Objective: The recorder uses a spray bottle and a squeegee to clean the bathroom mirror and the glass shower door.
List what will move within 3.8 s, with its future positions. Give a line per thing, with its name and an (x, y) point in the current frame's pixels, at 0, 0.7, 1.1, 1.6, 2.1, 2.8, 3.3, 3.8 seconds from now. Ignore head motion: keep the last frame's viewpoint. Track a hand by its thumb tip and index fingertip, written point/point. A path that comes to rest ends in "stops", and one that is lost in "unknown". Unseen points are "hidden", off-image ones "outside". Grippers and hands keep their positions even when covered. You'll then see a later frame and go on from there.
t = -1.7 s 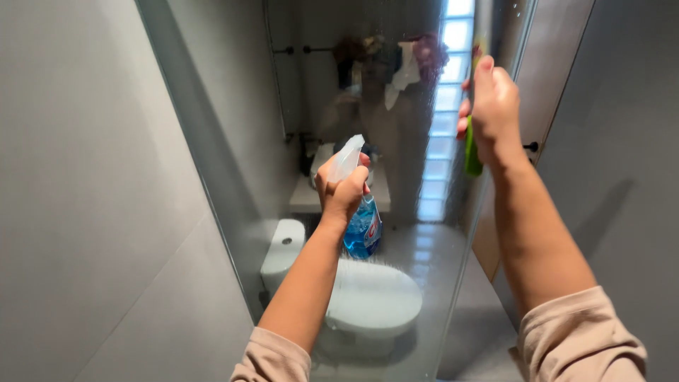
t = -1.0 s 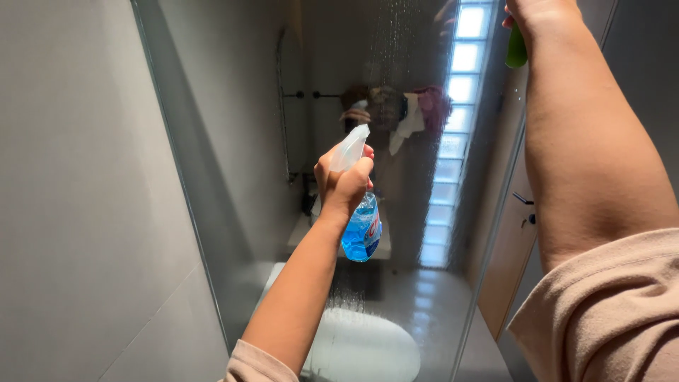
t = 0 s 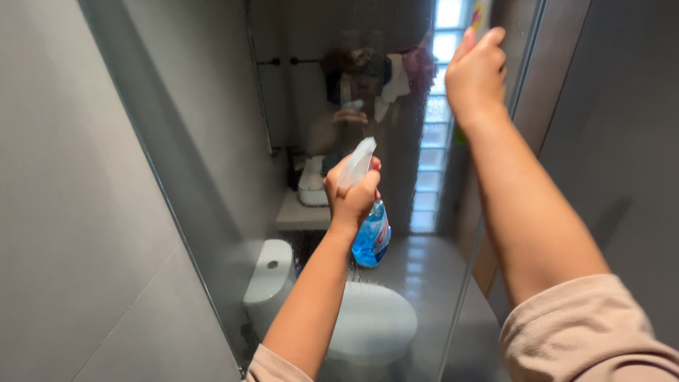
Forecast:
blue glass cleaner spray bottle: (369, 218) (359, 331) (361, 345) (359, 312) (337, 225) (309, 141) (312, 158) (322, 226)
green and silver squeegee: (482, 11) (428, 246) (414, 342) (427, 264) (459, 33) outside (395, 44) (389, 58)
left hand: (373, 171)/(378, 163) (358, 310)/(362, 297) (356, 328)/(360, 316) (353, 291)/(357, 281) (336, 184)/(340, 175) (307, 87)/(311, 79) (311, 111)/(316, 102) (324, 189)/(327, 179)
right hand: (470, 33)/(487, 39) (416, 293)/(428, 295) outside (417, 318)/(419, 323) (448, 93)/(449, 97) outside outside (378, 105)/(394, 104)

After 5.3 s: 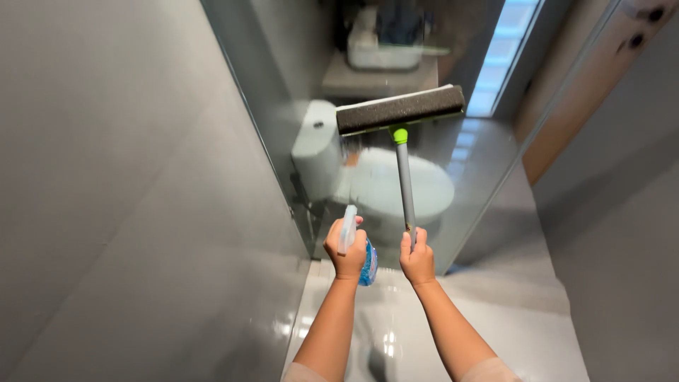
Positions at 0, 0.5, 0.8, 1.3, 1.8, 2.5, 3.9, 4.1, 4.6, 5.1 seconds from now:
blue glass cleaner spray bottle: (365, 254) (344, 155) (295, 82) (296, 66) (311, 100) (323, 245) (313, 320) (312, 308) (281, 197) (234, 122)
green and silver squeegee: (405, 183) outside outside outside outside (353, 118) (359, 281) (366, 234) outside outside
left hand: (356, 231)/(358, 221) (335, 98)/(337, 85) outside outside (303, 23)/(305, 7) (314, 216)/(317, 202) (301, 290)/(302, 280) (297, 276)/(296, 265) (255, 131)/(256, 117) (179, 4)/outside
right hand: (405, 234)/(413, 230) (432, 56)/(439, 51) outside outside outside (357, 188)/(372, 186) (369, 329)/(372, 330) (372, 290)/(374, 292) (376, 114)/(387, 106) outside

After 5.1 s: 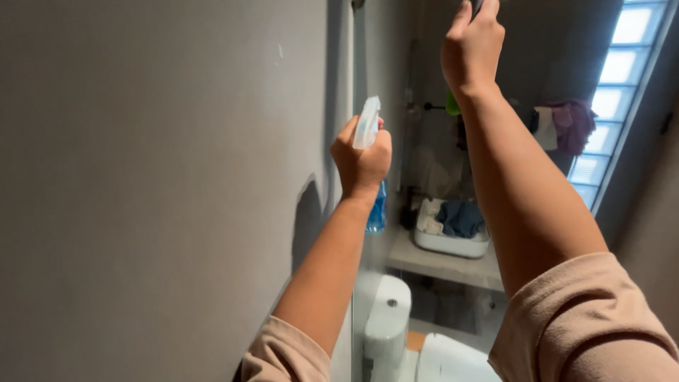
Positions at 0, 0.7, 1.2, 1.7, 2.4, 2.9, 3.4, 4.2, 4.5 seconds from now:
blue glass cleaner spray bottle: (377, 194) (390, 196) (392, 238) (392, 327) outside outside (389, 374) (417, 229) (417, 211)
green and silver squeegee: (475, 6) (441, 115) (446, 103) (410, 215) outside outside (459, 356) (535, 108) (520, 154)
left hand: (374, 129)/(379, 122) (384, 139)/(388, 128) (385, 191)/(389, 182) (383, 296)/(384, 286) (358, 376)/(360, 366) outside/(370, 372) (382, 352)/(384, 342) (416, 179)/(418, 171) (420, 157)/(422, 149)
right hand: (469, 3)/(473, 5) (436, 35)/(438, 44) (435, 130)/(455, 123) (416, 266)/(431, 264) outside outside outside (525, 121)/(528, 132) (522, 79)/(520, 90)

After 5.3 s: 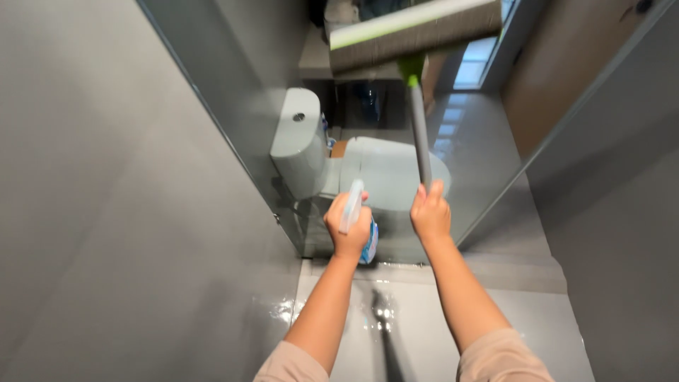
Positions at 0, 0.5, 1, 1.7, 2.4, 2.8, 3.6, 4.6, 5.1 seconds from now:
blue glass cleaner spray bottle: (367, 232) (365, 291) (368, 289) (368, 276) (365, 281) (364, 283) (360, 282) (360, 302) (359, 300)
green and silver squeegee: (419, 129) (426, 265) (469, 226) (464, 206) (410, 240) (448, 211) (397, 230) (366, 229) (360, 231)
left hand: (361, 207)/(364, 196) (358, 275)/(361, 265) (360, 274)/(362, 263) (363, 268)/(364, 259) (359, 276)/(357, 270) (355, 277)/(356, 272) (353, 277)/(353, 273) (352, 295)/(351, 289) (350, 294)/(351, 287)
right hand: (420, 187)/(436, 181) (425, 306)/(432, 312) (440, 265)/(439, 268) (429, 232)/(433, 236) (397, 267)/(396, 270) (421, 236)/(420, 240) (381, 256)/(387, 257) (385, 246)/(393, 243) (382, 245)/(393, 245)

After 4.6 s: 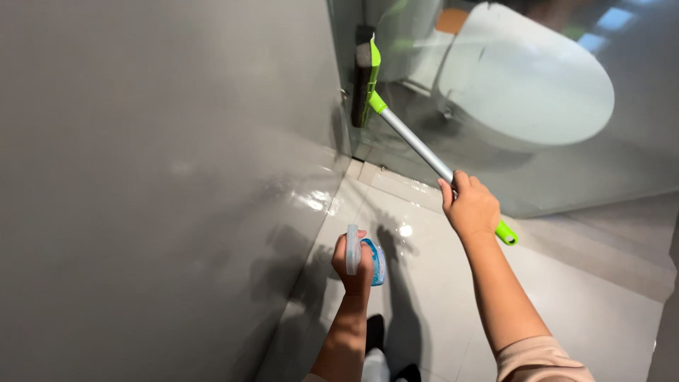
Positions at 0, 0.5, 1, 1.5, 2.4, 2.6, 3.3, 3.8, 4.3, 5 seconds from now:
blue glass cleaner spray bottle: (370, 258) (369, 254) (371, 263) (395, 267) (389, 269) (412, 263) (477, 251) (467, 227) (450, 234) (463, 230)
green and silver squeegee: (414, 142) (403, 143) (413, 170) (454, 230) (433, 158) (469, 164) (502, 196) (444, 152) (428, 135) (448, 148)
left hand: (359, 245)/(361, 234) (357, 241)/(361, 231) (360, 250)/(361, 239) (381, 251)/(384, 242) (374, 255)/(376, 243) (400, 247)/(402, 236) (460, 233)/(461, 223) (452, 216)/(444, 212) (438, 224)/(428, 221) (450, 220)/(443, 217)
right hand: (439, 181)/(455, 180) (433, 177)/(452, 180) (441, 205)/(459, 207) (473, 261)/(485, 264) (464, 199)/(483, 204) (500, 206)/(518, 210) (529, 230)/(539, 233) (475, 179)/(485, 173) (459, 157)/(473, 157) (482, 176)/(495, 174)

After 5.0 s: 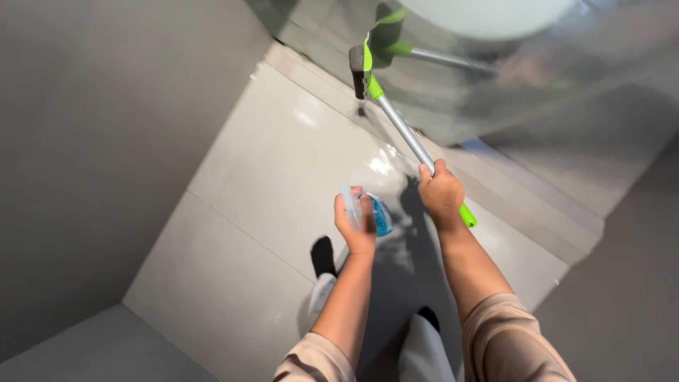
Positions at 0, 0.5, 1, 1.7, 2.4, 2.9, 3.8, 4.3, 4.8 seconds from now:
blue glass cleaner spray bottle: (372, 212) (395, 217) (387, 245) (372, 223) (382, 211) (378, 197) (379, 208) (364, 200) (349, 176)
green and silver squeegee: (402, 127) (438, 151) (400, 188) (390, 111) (392, 99) (395, 118) (394, 167) (373, 119) (378, 67)
left hand: (364, 198)/(359, 193) (388, 200)/(382, 194) (377, 224)/(371, 220) (361, 207)/(354, 204) (373, 193)/(365, 191) (375, 180)/(368, 177) (372, 189)/(367, 186) (353, 184)/(345, 181) (338, 161)/(333, 158)
right hand: (421, 168)/(435, 171) (450, 191)/(460, 197) (423, 223)/(434, 227) (417, 147)/(431, 149) (416, 136)/(432, 137) (413, 149)/(428, 154) (415, 202)/(425, 205) (398, 158)/(412, 159) (404, 102)/(420, 100)

